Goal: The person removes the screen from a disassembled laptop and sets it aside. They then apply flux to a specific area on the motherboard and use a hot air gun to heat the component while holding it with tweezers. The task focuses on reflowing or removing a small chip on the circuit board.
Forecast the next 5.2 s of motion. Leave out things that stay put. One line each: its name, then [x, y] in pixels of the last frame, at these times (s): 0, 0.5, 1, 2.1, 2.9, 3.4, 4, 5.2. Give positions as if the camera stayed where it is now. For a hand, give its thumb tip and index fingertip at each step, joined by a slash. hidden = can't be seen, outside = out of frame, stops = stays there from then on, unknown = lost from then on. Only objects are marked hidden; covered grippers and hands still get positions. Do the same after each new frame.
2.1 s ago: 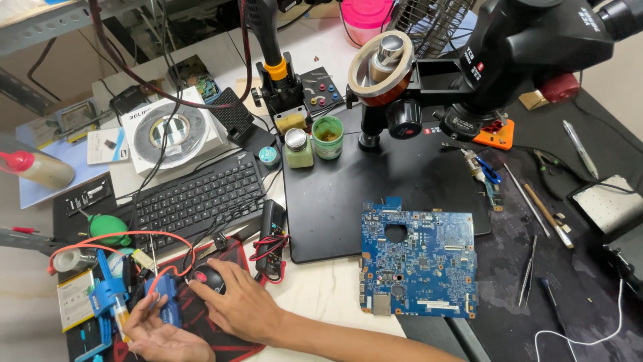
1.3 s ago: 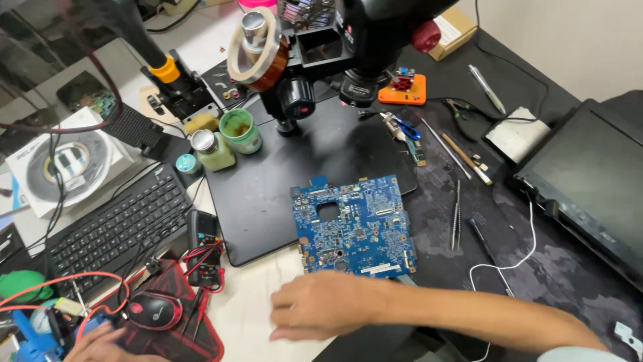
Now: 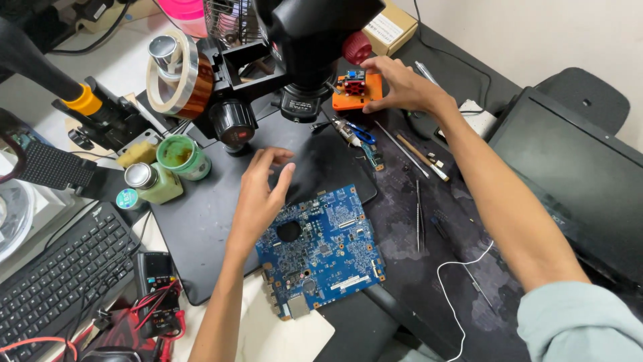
orange base with small circuit module: [357, 90] [329, 147] [307, 166] [310, 163] [314, 165] [311, 167] [306, 174] [306, 174]
thin black power cable: [468, 112] [468, 112] [419, 111] [419, 116] [421, 116] [418, 121] [407, 133] [407, 133]
left hand: [292, 167]/[290, 156] [287, 172]/[281, 156] [290, 174]/[284, 147] [302, 164]/[294, 147] [302, 167]/[296, 155] [296, 176]/[291, 148] [269, 202]/[264, 178] [255, 256]/[244, 237]
right hand: [365, 114]/[364, 68] [345, 172]/[333, 119] [322, 157]/[316, 134] [326, 156]/[327, 147] [325, 156]/[324, 149] [329, 162]/[324, 140] [356, 170]/[366, 169] [385, 189]/[385, 180]

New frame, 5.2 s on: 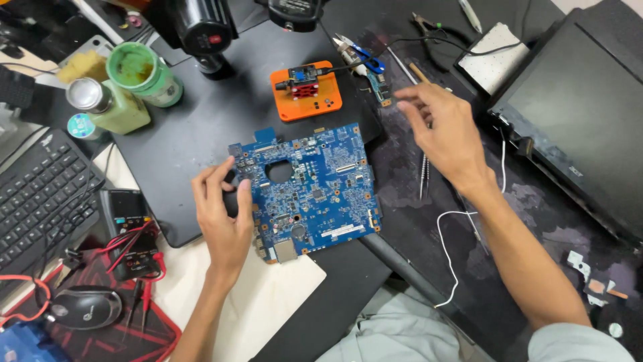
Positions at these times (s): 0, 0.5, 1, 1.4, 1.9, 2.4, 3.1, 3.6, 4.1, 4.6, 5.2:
green flux jar: [144, 74] [144, 74] [142, 64] [173, 103] [248, 145] [262, 158] [261, 162] [255, 157] [256, 160] [262, 165] [259, 165]
metal tweezers: [423, 177] [423, 177] [417, 151] [419, 143] [363, 129] [349, 128] [336, 135] [342, 123] [342, 139] [345, 143] [349, 138]
left hand: [245, 183]/[231, 161] [170, 104]/[77, 83] [173, 76]/[54, 50] [194, 131]/[102, 89] [249, 186]/[213, 123] [258, 199]/[247, 130] [256, 203]/[253, 132] [249, 200]/[246, 131] [251, 197]/[252, 130] [255, 203]/[262, 136] [255, 203]/[262, 139]
right hand: [400, 108]/[401, 97] [410, 170]/[425, 146] [422, 176]/[429, 148] [427, 178]/[428, 155] [332, 148]/[348, 117] [330, 145]/[343, 120] [322, 153]/[331, 130] [332, 138]/[345, 114] [333, 149]/[345, 130] [329, 158]/[339, 138] [337, 146]/[351, 129]

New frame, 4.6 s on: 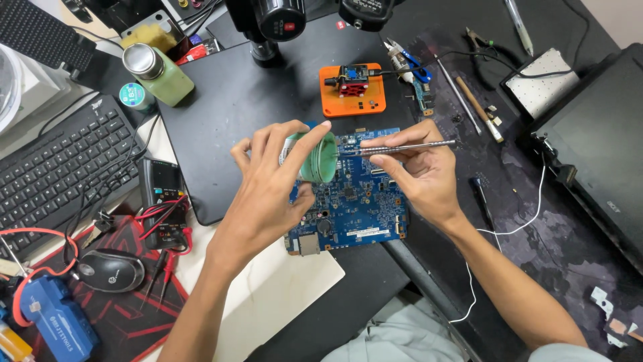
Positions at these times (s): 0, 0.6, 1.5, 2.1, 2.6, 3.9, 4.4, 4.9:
green flux jar: [309, 157] [309, 156] [310, 157] [311, 156] [237, 111] [218, 110] stops
metal tweezers: [400, 148] [406, 143] [397, 159] [408, 148] [404, 161] [378, 175] [395, 172] [393, 172]
left hand: [300, 191]/[324, 128] [301, 191]/[323, 130] [301, 190]/[324, 130] [300, 191]/[324, 130] [260, 132]/[217, 92] [254, 129]/[170, 93] stops
right hand: [377, 160]/[391, 142] [387, 150]/[406, 135] [378, 168]/[394, 152] [389, 155]/[406, 142] [392, 163]/[406, 158] [373, 185]/[386, 188] [380, 171]/[394, 166] [377, 172]/[389, 170]

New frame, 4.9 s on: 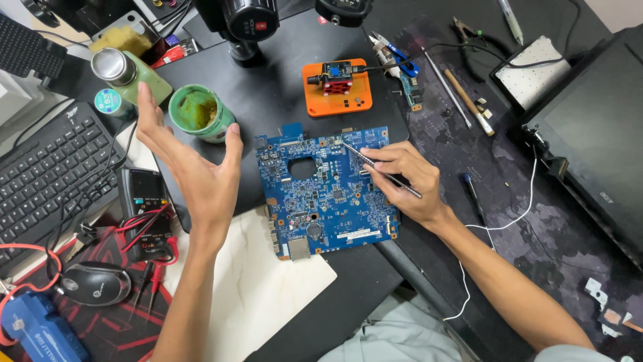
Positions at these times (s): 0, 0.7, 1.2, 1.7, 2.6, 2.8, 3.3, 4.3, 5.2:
green flux jar: [200, 113] [200, 113] [203, 113] [283, 145] [290, 149] [290, 148] [257, 124] [196, 113] [195, 109]
metal tweezers: [382, 170] [383, 169] [399, 154] [398, 178] [383, 177] [383, 175] [401, 145] [394, 135] [394, 135]
left hand: [237, 129]/[146, 94] [234, 130]/[144, 97] [233, 129]/[185, 101] [287, 170]/[273, 126] [287, 180]/[299, 137] [287, 179]/[297, 136] [265, 157]/[245, 105] [229, 125]/[172, 107] [235, 131]/[153, 97]
right hand: [366, 171]/[377, 169] [368, 171]/[380, 169] [386, 157]/[397, 151] [375, 181]/[386, 167] [364, 179]/[378, 169] [365, 180]/[381, 169] [394, 152]/[408, 141] [389, 139]/[397, 133] [387, 140]/[396, 132]

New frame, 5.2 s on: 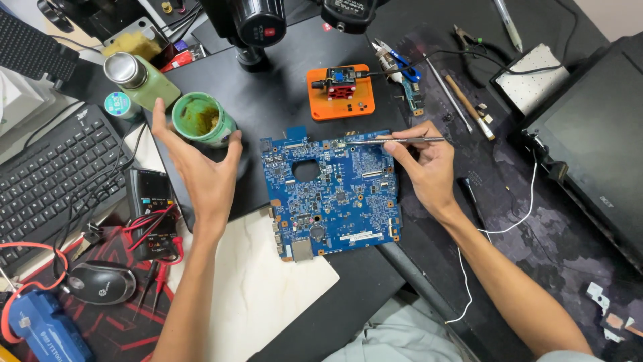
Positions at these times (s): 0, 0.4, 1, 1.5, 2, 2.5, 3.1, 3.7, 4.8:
metal tweezers: [396, 141] [399, 142] [397, 172] [405, 166] [404, 167] [396, 151] [394, 131] [387, 134] [379, 136]
black hot air gun with orange collar: hidden hidden outside outside outside outside [223, 95] [245, 107] [255, 99]
left hand: [240, 137]/[160, 104] [235, 134]/[145, 100] outside outside outside outside [276, 72]/[265, 81] [290, 91]/[280, 99] [294, 85]/[286, 95]
right hand: [390, 146]/[398, 138] [396, 146]/[404, 140] [386, 167]/[400, 160] [397, 163]/[410, 157] [392, 163]/[399, 152] [389, 159]/[398, 150] [401, 140]/[395, 120] [401, 144]/[393, 130] [393, 145]/[387, 134]

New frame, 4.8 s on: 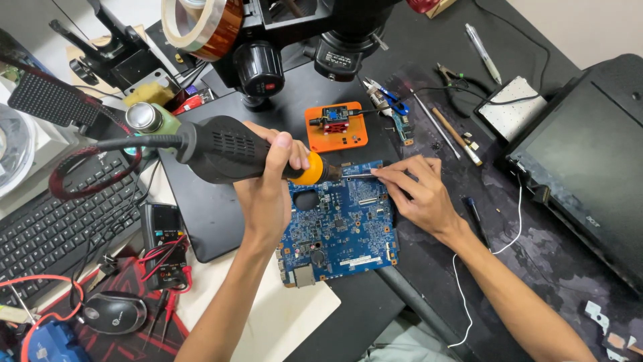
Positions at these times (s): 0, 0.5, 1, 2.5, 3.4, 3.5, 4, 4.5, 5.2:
metal tweezers: [370, 175] [375, 170] [366, 171] [366, 170] [367, 172] [366, 172] [364, 174] [365, 175] [440, 144]
black hot air gun with orange collar: [249, 154] [253, 151] [232, 140] [244, 136] [243, 135] [243, 134] [242, 134] [243, 135] [237, 137]
left hand: [285, 138]/[279, 146] [290, 138]/[282, 145] [262, 131]/[253, 125] [274, 131]/[265, 123] [274, 132]/[264, 124] stops
right hand: [384, 183]/[377, 173] [388, 178]/[382, 166] [380, 178]/[372, 168] [382, 177]/[371, 169] [380, 177]/[371, 170] [379, 178]/[370, 170] [376, 180]/[366, 171] [379, 180]/[369, 171] [434, 153]/[422, 137]

